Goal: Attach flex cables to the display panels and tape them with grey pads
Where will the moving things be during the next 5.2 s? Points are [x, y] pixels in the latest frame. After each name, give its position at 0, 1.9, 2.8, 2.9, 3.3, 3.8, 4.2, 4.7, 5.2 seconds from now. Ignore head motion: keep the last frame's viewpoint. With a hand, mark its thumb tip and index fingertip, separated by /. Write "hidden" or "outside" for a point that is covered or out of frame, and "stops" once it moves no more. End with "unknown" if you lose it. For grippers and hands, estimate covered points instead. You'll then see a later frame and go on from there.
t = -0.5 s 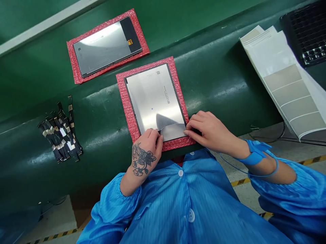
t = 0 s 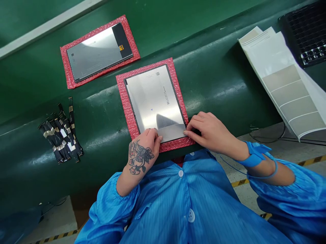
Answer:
display panel on red bubble wrap: [99, 53] hidden hidden [186, 159] [160, 117] [155, 94] stops
white backing sheet with grey pads: [283, 85] [283, 85] [283, 85] [283, 85] [283, 85] [283, 96] [287, 89] [296, 87] [298, 88]
right hand: [184, 131]/[191, 133] [261, 107]/[263, 94] [294, 109]/[198, 127] [235, 126]/[184, 150] [222, 140]/[205, 134] [301, 75]/[300, 74] [320, 59]/[310, 71] [324, 48]/[308, 64] [322, 54]/[314, 72]

